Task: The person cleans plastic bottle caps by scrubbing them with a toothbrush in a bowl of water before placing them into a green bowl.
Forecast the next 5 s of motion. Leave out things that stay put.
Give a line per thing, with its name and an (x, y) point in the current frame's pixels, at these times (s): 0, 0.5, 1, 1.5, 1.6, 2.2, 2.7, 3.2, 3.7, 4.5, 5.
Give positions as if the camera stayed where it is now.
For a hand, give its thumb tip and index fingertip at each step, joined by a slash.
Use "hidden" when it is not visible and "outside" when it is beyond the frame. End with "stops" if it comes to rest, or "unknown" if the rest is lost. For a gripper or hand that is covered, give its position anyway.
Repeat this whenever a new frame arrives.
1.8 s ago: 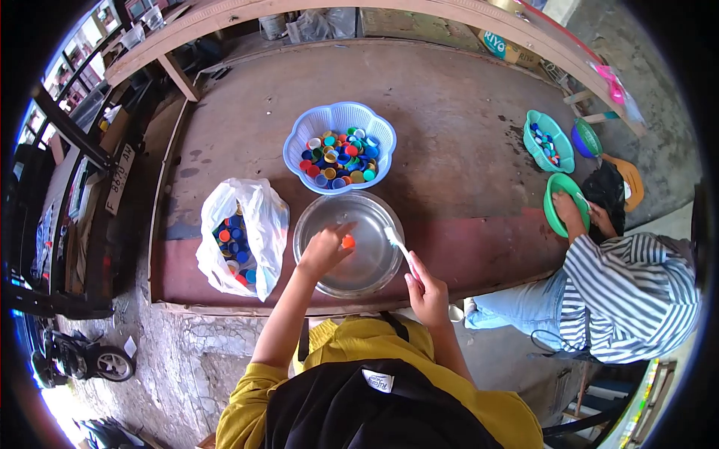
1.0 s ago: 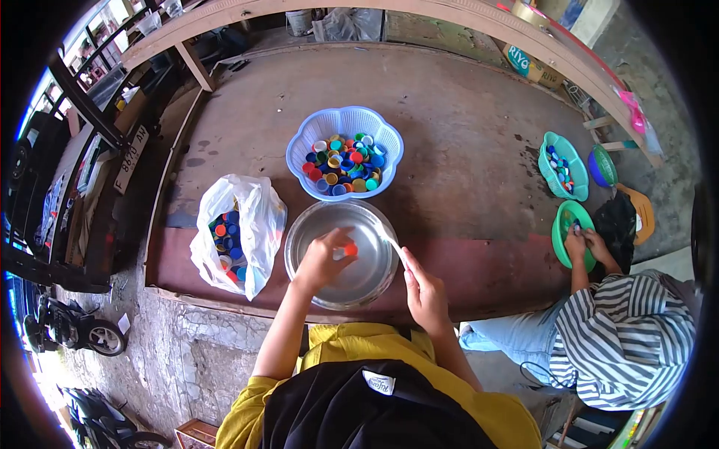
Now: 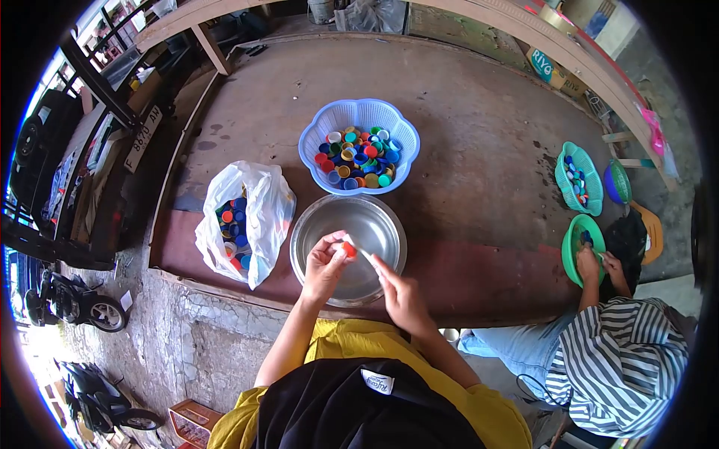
white and pink toothbrush: (368, 257) (377, 253) (389, 248) (390, 245) (379, 251) (390, 253) (392, 253) (384, 256) (386, 254) (366, 268) (388, 254)
left hand: (341, 250)/(342, 232) (336, 252)/(335, 242) (345, 253)/(339, 232) (350, 258)/(335, 220) (353, 260)/(338, 223) (355, 263)/(320, 214) (354, 266)/(321, 215) (351, 266)/(313, 215) (350, 268)/(316, 217) (335, 248)/(342, 230) (339, 251)/(344, 239)
right hand: (380, 278)/(375, 255) (383, 278)/(380, 252) (392, 271)/(393, 245) (400, 265)/(397, 240) (392, 275)/(387, 251) (395, 274)/(391, 250) (401, 278)/(392, 255) (398, 277)/(388, 256) (400, 278)/(389, 256) (382, 291)/(373, 270) (395, 277)/(393, 255)

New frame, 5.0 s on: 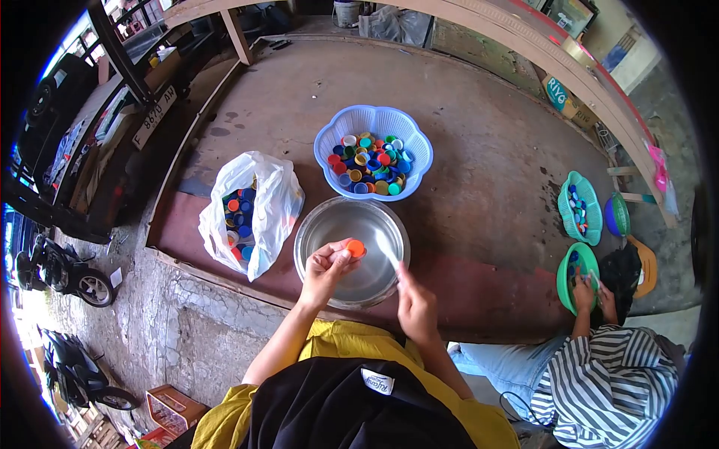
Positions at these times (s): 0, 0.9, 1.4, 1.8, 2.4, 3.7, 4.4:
white and pink toothbrush: (394, 260) (388, 252) (390, 257) (372, 253) (388, 266) (384, 270) (383, 274)
orange bottle cap: (355, 248) (353, 250) (348, 246) (348, 247) (350, 248) (381, 137) (381, 137)
light blue bottle cap: (247, 253) (247, 253) (247, 253) (247, 253) (247, 253) hidden (233, 241)
left hand: (346, 252)/(352, 241) (347, 254)/(351, 243) (340, 247)/(348, 239) (339, 250)/(346, 241) (339, 248)/(347, 240) (238, 242)/(235, 232) (239, 249)/(229, 237)
right hand: (399, 284)/(400, 261) (390, 274)/(389, 248) (391, 279)/(392, 256) (385, 281)/(377, 258) (390, 284)/(390, 261) (392, 291)/(391, 271) (390, 298)/(389, 276)

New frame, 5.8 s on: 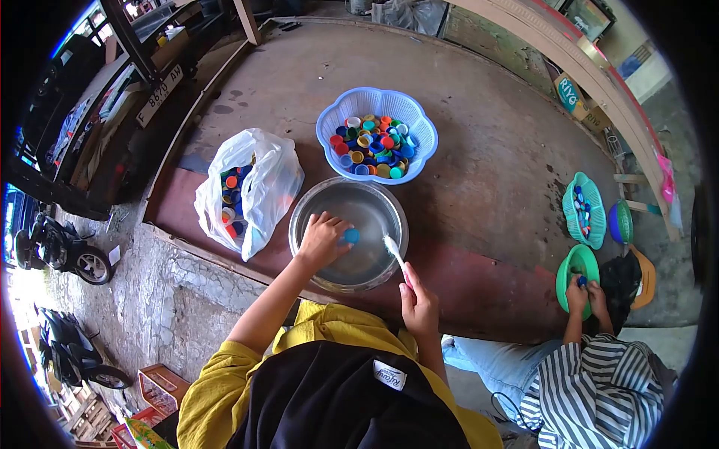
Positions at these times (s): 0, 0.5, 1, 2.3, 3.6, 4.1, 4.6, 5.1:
white and pink toothbrush: (400, 260) (395, 258) (408, 256) (388, 241) (369, 246) (368, 253) (362, 250) (362, 248)
left hand: (348, 247)/(351, 226) (350, 240)/(349, 218) (344, 236)/(347, 219) (355, 236)/(346, 222) (353, 239)/(352, 231) (351, 239)/(352, 234) (342, 229)/(354, 238) (340, 222)/(353, 241)
right hand: (402, 286)/(406, 264) (397, 284)/(402, 261) (408, 279)/(415, 257) (387, 263)/(386, 235) (378, 269)/(376, 247) (379, 271)/(377, 248) (373, 274)/(369, 250) (371, 273)/(370, 248)

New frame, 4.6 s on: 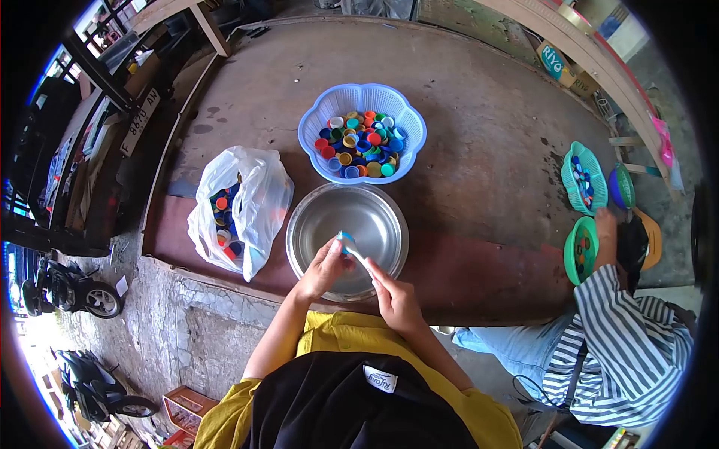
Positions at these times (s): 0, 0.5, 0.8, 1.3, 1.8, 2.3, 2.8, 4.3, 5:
white and pink toothbrush: (362, 259) (362, 257) (371, 254) (379, 255) (376, 244) (383, 245) (388, 243) (373, 251) (374, 254)
left hand: (338, 241)/(352, 248) (335, 234)/(352, 251) (333, 235)/(351, 251) (337, 242)/(347, 252) (335, 240)/(353, 248) (345, 245)/(356, 243) (353, 250)/(351, 236) (355, 258)/(353, 226) (354, 258)/(343, 210)
right hand: (376, 281)/(369, 258) (374, 282)/(370, 257) (381, 275)/(376, 251) (382, 277)/(380, 252) (384, 267)/(383, 244) (389, 270)/(390, 243) (393, 267)/(393, 243) (389, 273)/(381, 250) (385, 276)/(381, 251)

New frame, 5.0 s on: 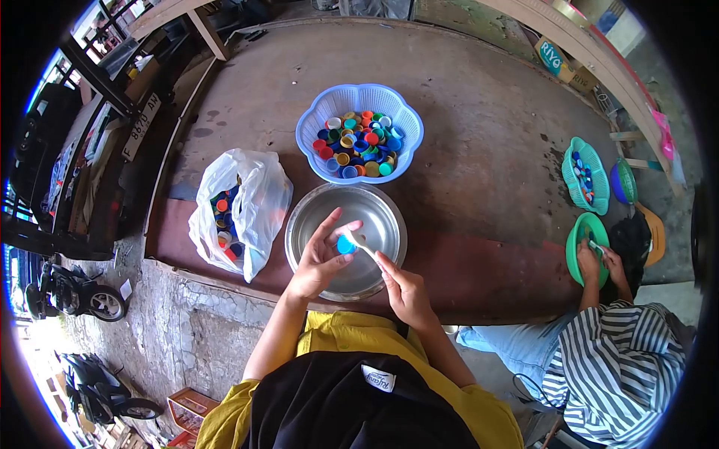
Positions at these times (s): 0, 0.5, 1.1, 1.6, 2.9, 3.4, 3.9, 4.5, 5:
white and pink toothbrush: (371, 253) (374, 254) (362, 259) (377, 249) (366, 258) (383, 253) (392, 243) (392, 255) (393, 256)
light blue bottle cap: (346, 244) (348, 244) (351, 242) (349, 243) (344, 249) (338, 232) (343, 233) (356, 213) (365, 231)
left hand: (351, 257)/(339, 209) (352, 252)/(339, 217) (349, 253)/(306, 197) (346, 254)/(296, 197) (350, 253)/(311, 204) (331, 233)/(337, 228) (338, 232)/(342, 232) (357, 221)/(356, 205) (366, 236)/(367, 222)
right hand: (383, 274)/(377, 250) (383, 277)/(380, 252) (380, 280)/(370, 259) (387, 274)/(386, 250) (381, 281)/(373, 257) (390, 277)/(389, 253) (401, 268)/(396, 247) (402, 278)/(399, 258) (403, 279)/(399, 259)

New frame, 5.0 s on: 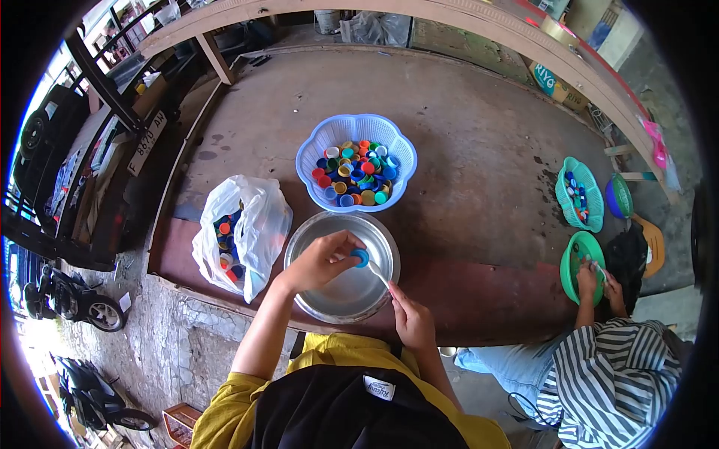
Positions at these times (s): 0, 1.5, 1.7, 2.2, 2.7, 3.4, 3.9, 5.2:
white and pink toothbrush: (385, 281) (368, 288) (367, 289) (367, 289) (371, 286) (396, 284) stops
light blue bottle cap: (359, 257) (388, 174) stops
red bottle cap: (231, 276) (231, 276) (227, 278) (229, 275) (301, 265) (347, 264) (348, 263) (353, 238)
left hand: (358, 263)/(361, 250) (236, 284)/(227, 268) (233, 282)/(224, 270) (237, 280)/(223, 270) (304, 276)/(298, 256) (347, 275)/(350, 258) (349, 273)/(349, 255) (357, 253)/(362, 227)
right hand: (395, 303)/(391, 284) (380, 307)/(374, 288) (379, 307)/(373, 289) (379, 308)/(372, 289) (381, 306)/(377, 286) (403, 308)/(403, 288) (403, 308)/(403, 287) (399, 308)/(398, 288)

